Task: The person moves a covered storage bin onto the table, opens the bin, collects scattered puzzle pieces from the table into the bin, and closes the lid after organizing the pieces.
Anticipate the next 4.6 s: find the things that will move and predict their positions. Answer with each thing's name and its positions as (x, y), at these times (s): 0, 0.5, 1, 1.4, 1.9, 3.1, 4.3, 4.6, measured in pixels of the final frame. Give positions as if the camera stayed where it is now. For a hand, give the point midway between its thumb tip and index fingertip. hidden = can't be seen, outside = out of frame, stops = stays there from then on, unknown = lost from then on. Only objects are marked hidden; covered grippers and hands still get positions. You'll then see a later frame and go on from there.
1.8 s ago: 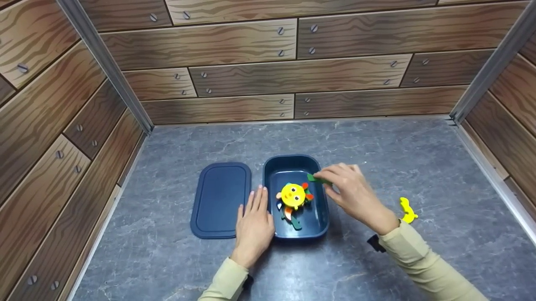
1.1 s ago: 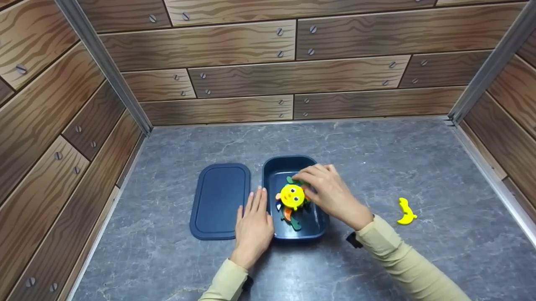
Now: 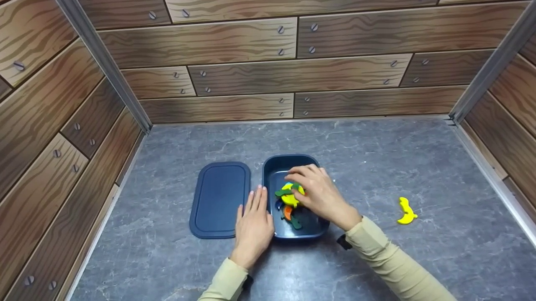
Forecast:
dark green puzzle piece: (287, 191) (276, 178) stops
yellow curved puzzle piece: (407, 211) (407, 211) (407, 211) (407, 211) hidden (404, 208) (398, 206) (391, 201)
right hand: (295, 189) (311, 186) (334, 184) (352, 186) (380, 193) (403, 205) (398, 207) (390, 203)

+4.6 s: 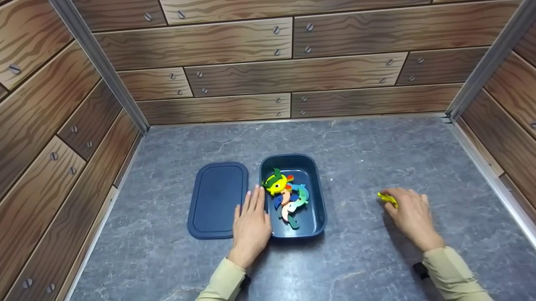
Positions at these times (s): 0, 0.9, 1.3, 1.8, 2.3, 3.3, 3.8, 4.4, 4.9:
yellow curved puzzle piece: (388, 199) (371, 188) (364, 184) (354, 177) (338, 173) (295, 176) (289, 180) (282, 191) (282, 191)
right hand: (387, 201) (370, 191) (364, 187) (354, 181) (339, 177) (301, 180) (295, 183) stops

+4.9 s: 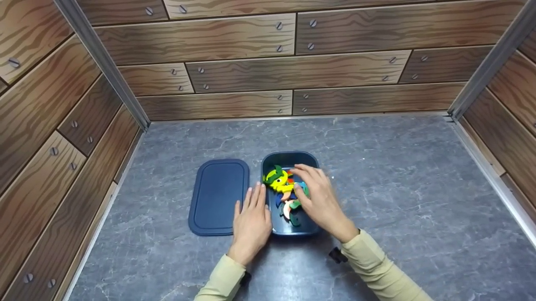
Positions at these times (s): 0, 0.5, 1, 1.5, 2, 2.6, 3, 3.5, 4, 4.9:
blue plastic bin lid: (219, 196) (219, 196) (219, 196) (219, 196) (219, 196) (221, 198) (219, 199) (216, 202) (212, 196) (231, 188)
left hand: (273, 198) (252, 190) (224, 192) (205, 199) (203, 206) (206, 210) (204, 211) (196, 216) (190, 212) (211, 208)
right hand: (299, 181) (277, 191) (250, 201) (242, 211) (247, 215) (247, 215) (247, 213) (247, 217) (245, 213) (267, 204)

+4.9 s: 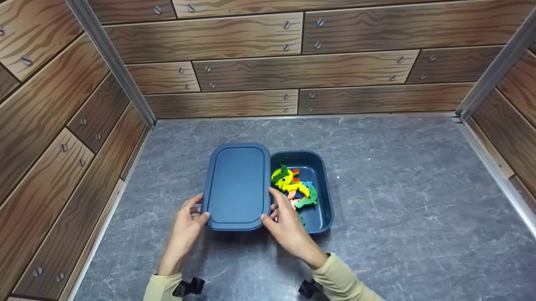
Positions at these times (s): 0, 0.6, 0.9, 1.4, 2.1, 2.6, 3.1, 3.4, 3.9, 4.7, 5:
blue plastic bin lid: (237, 186) (255, 186) (263, 186) (278, 185) (296, 186) (299, 190) stops
left hand: (216, 206) (233, 206) (241, 206) (255, 205) (272, 206) (276, 210) (277, 212) (277, 212) (281, 195) (299, 196) (297, 195)
right hand: (273, 203) (291, 202) (300, 202) (316, 202) (333, 204) (336, 207) (337, 208) (336, 208) (321, 194) (307, 194) (307, 193)

